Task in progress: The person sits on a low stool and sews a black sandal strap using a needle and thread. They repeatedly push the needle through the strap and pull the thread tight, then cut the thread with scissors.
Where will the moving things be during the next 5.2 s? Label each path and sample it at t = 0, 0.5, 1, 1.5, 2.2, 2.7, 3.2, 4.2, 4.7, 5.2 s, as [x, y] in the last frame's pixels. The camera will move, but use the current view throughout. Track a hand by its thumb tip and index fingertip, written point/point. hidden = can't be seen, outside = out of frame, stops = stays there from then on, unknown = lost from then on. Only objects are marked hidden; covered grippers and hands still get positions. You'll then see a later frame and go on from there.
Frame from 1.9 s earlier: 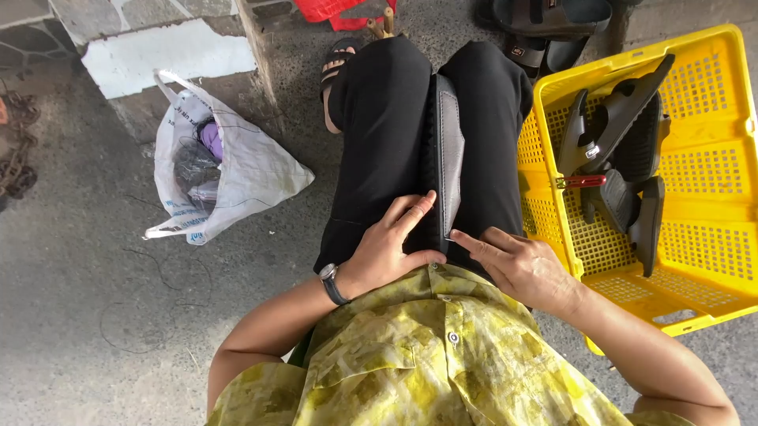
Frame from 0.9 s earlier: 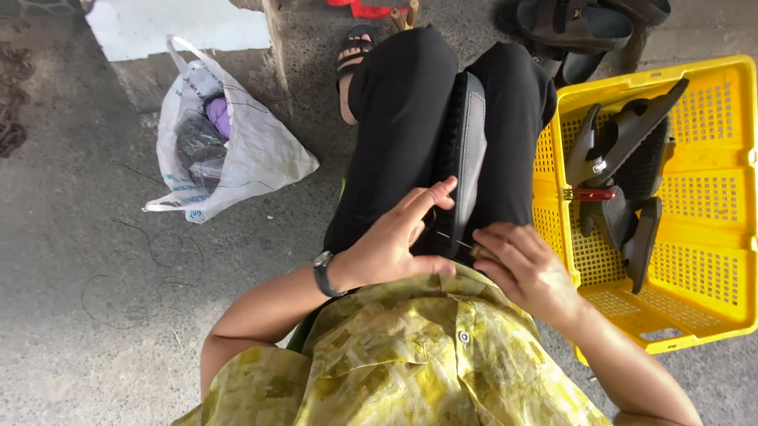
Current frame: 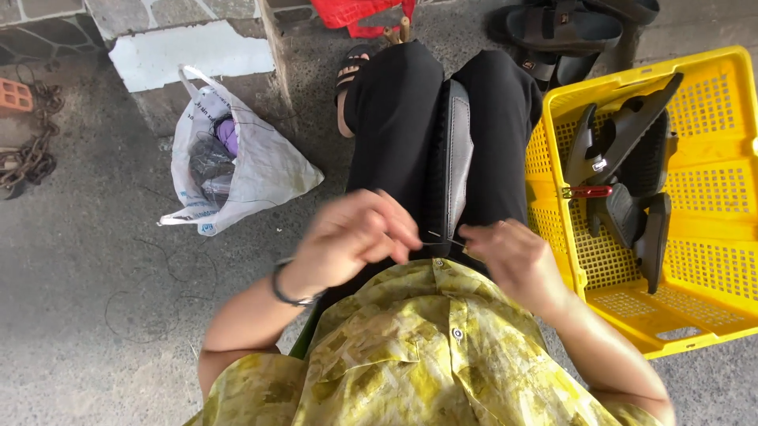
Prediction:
black sandal with grey strap: [450, 168] [450, 168] [447, 166] [447, 171] [447, 171] [442, 163] [443, 165] [444, 164] [445, 162] [434, 160]
thin black thread: [429, 244] [424, 234] [436, 242] [472, 231] [476, 226] [496, 213] [491, 215] [484, 218] [480, 227] hidden
left hand: [375, 214]/[398, 227] [419, 239]/[426, 222] [432, 247]/[435, 239] [396, 241]/[398, 241] [416, 248]/[420, 203] [437, 255]/[428, 198] [438, 255]/[434, 202] [433, 241]/[429, 219] [439, 248]/[451, 245] [442, 268]/[440, 268]
right hand: [475, 241]/[468, 239] [460, 253]/[459, 235] [481, 254]/[460, 236] [709, 198]/[727, 157] [563, 258]/[545, 219] [475, 246]/[446, 230] [480, 248]/[450, 236] [463, 248]/[454, 231] [490, 274]/[463, 258] [472, 257]/[464, 239]

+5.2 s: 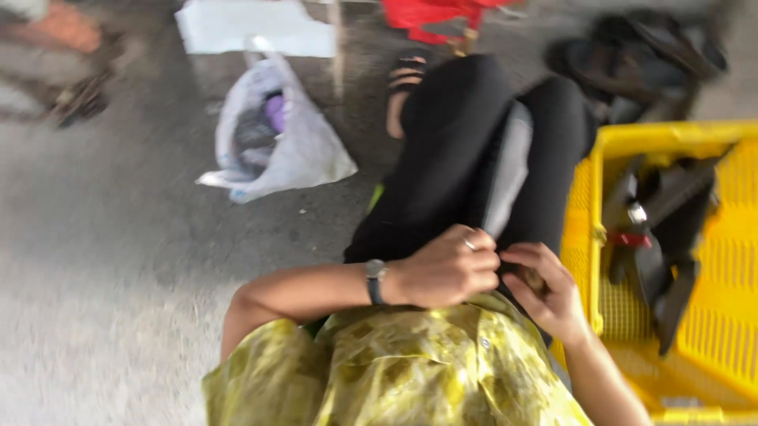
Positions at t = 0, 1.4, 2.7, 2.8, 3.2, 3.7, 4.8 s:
left hand: [484, 284]/[481, 283] [488, 244]/[495, 184] [479, 252]/[490, 205] [477, 260]/[485, 214] [480, 262]/[482, 220] [473, 268]/[462, 262] [470, 249]/[481, 215]
right hand: [510, 280]/[507, 260] [526, 271]/[531, 240] [518, 265]/[498, 242] [518, 264]/[496, 243] [515, 269]/[493, 247] [494, 265]/[499, 252] [519, 267]/[501, 245]

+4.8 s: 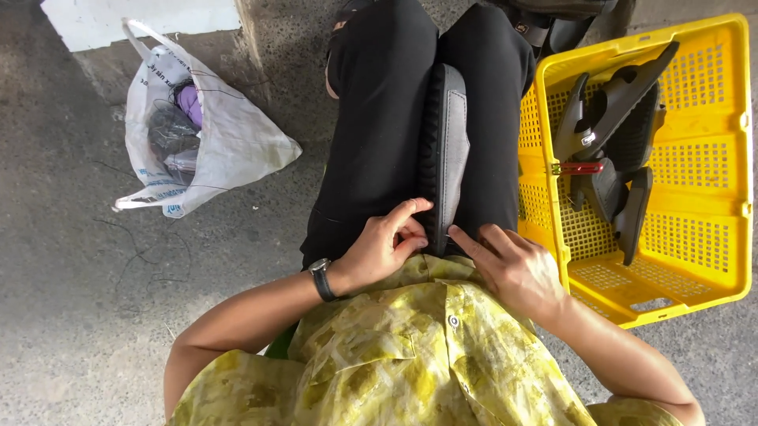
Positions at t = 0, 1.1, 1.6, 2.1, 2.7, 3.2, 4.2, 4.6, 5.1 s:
sewing awl needle: hidden [458, 252] [467, 258] [476, 264] [449, 238] [454, 243] [465, 254] [471, 260] [477, 267]
thin black thread: hidden hidden hidden [430, 223] [372, 171] [372, 171] [354, 218] hidden hidden
left hand: [424, 240]/[428, 202] [437, 262]/[444, 261] [416, 248]/[400, 225] [427, 163]/[448, 184] [434, 253]/[433, 204] [441, 252]/[433, 208] [445, 254]/[452, 254] [440, 260]/[430, 248] [422, 195]/[442, 216]
right hand: [476, 251]/[454, 231] [478, 266]/[464, 253] [733, 242]/[725, 233] [471, 269]/[459, 256] [478, 248]/[452, 231] [457, 250]/[446, 233] [487, 264]/[471, 250] [694, 232]/[703, 224] [470, 270]/[458, 258]

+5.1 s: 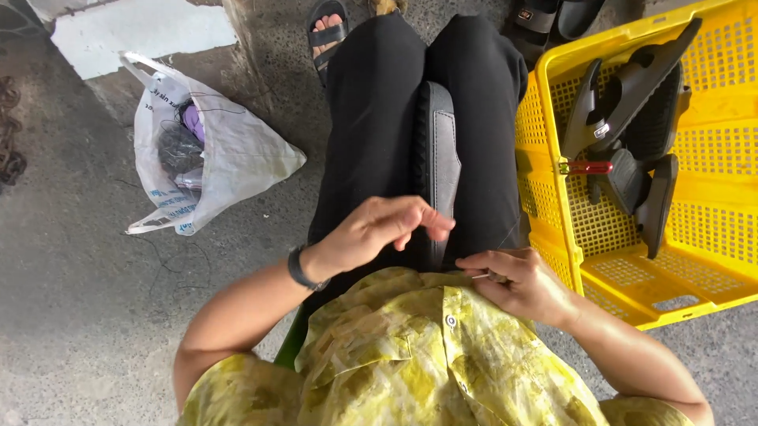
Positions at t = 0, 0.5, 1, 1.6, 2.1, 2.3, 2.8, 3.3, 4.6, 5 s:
sewing awl needle: [483, 276] [455, 242] [450, 242] [445, 246] [445, 245] [445, 245] [463, 245] [479, 246] [458, 249] [458, 258]
thin black thread: hidden hidden hidden [422, 241] [423, 240] [423, 240] [344, 234] [344, 234] stops
left hand: [417, 209]/[441, 228] [420, 203]/[417, 182] [442, 257]/[434, 219] [424, 245]/[419, 232] [430, 252]/[418, 228] [426, 249]/[412, 223] [440, 258]/[458, 237] [441, 272]/[444, 262] [436, 267]/[429, 268] [436, 272]/[429, 266]
right hand: [476, 278]/[463, 266] [484, 251]/[455, 234] [468, 255]/[452, 237] [452, 261]/[449, 240] [458, 256]/[445, 237] [452, 256]/[446, 239] [513, 260]/[485, 247] [501, 256]/[493, 249] [480, 261]/[466, 246] [600, 254]/[579, 243]

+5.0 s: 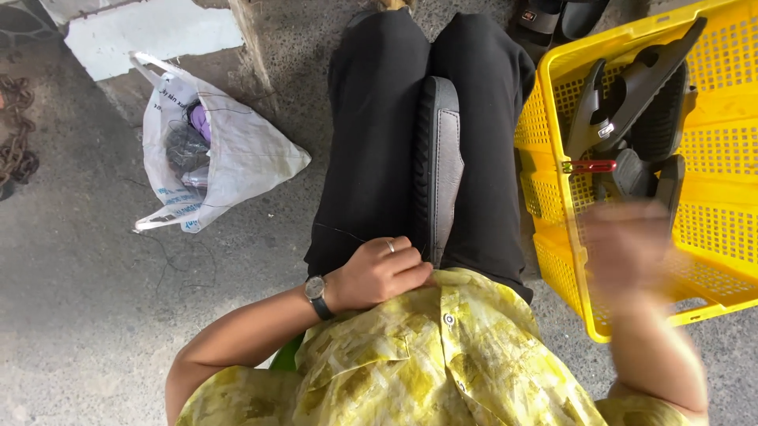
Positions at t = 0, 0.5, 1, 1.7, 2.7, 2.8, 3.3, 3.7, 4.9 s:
sewing awl needle: [458, 258] [459, 270] [456, 249] [444, 239] [458, 248] [456, 244] [488, 268] hidden [488, 257]
thin black thread: [341, 231] [499, 225] [400, 212] [353, 197] [347, 231] [348, 231] [343, 238] hidden [414, 219]
left hand: [436, 272]/[429, 266] [410, 237]/[428, 253] [386, 159]/[383, 143] [443, 256]/[431, 214] [439, 262]/[448, 257] [438, 263]/[444, 259] [457, 271]/[447, 268] [451, 275]/[446, 229] [426, 227]/[419, 178]
right hand: [600, 252]/[579, 242] [468, 272]/[453, 242] [478, 251]/[453, 235] [455, 251]/[443, 234] [481, 257]/[468, 246] [479, 255]/[465, 242] [472, 280]/[469, 272] [597, 288]/[588, 291] [505, 254]/[496, 237]

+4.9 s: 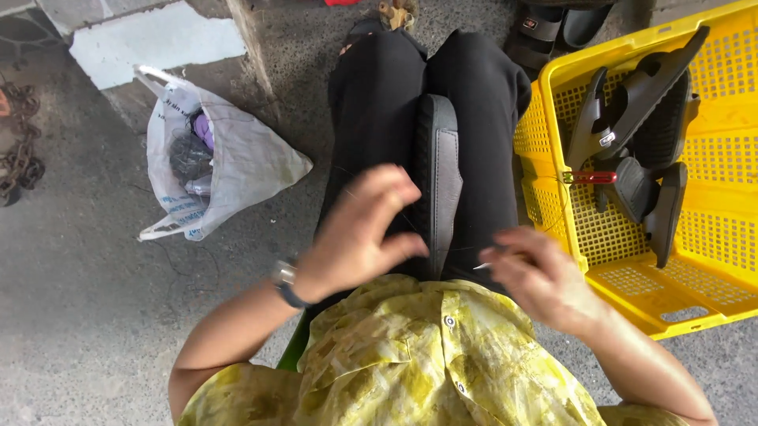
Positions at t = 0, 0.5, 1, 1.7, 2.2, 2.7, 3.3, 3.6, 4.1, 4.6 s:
sewing awl needle: [487, 265] [446, 242] [433, 242] [444, 245] [453, 248] [464, 260] [476, 273] [481, 280] [456, 253] [447, 240]
thin black thread: [412, 227] [348, 194] hidden hidden [343, 238] [342, 235] [413, 250] [447, 256] [403, 213] [338, 216]
left hand: [424, 237]/[416, 188] [435, 270]/[423, 203] [441, 275]/[430, 202] [432, 258]/[423, 231] [436, 268]/[446, 262] [462, 264]/[460, 238] [434, 275]/[424, 243] [417, 243]/[428, 258] [392, 161]/[390, 157] [434, 259]/[428, 214]
right hand: [505, 263]/[495, 246] [474, 254]/[447, 236] [447, 256]/[441, 237] [478, 263]/[459, 241] [475, 261]/[464, 248] [476, 264]/[463, 254] [703, 231]/[677, 218] [474, 277]/[462, 266] [472, 262]/[451, 238] [475, 253]/[453, 237]

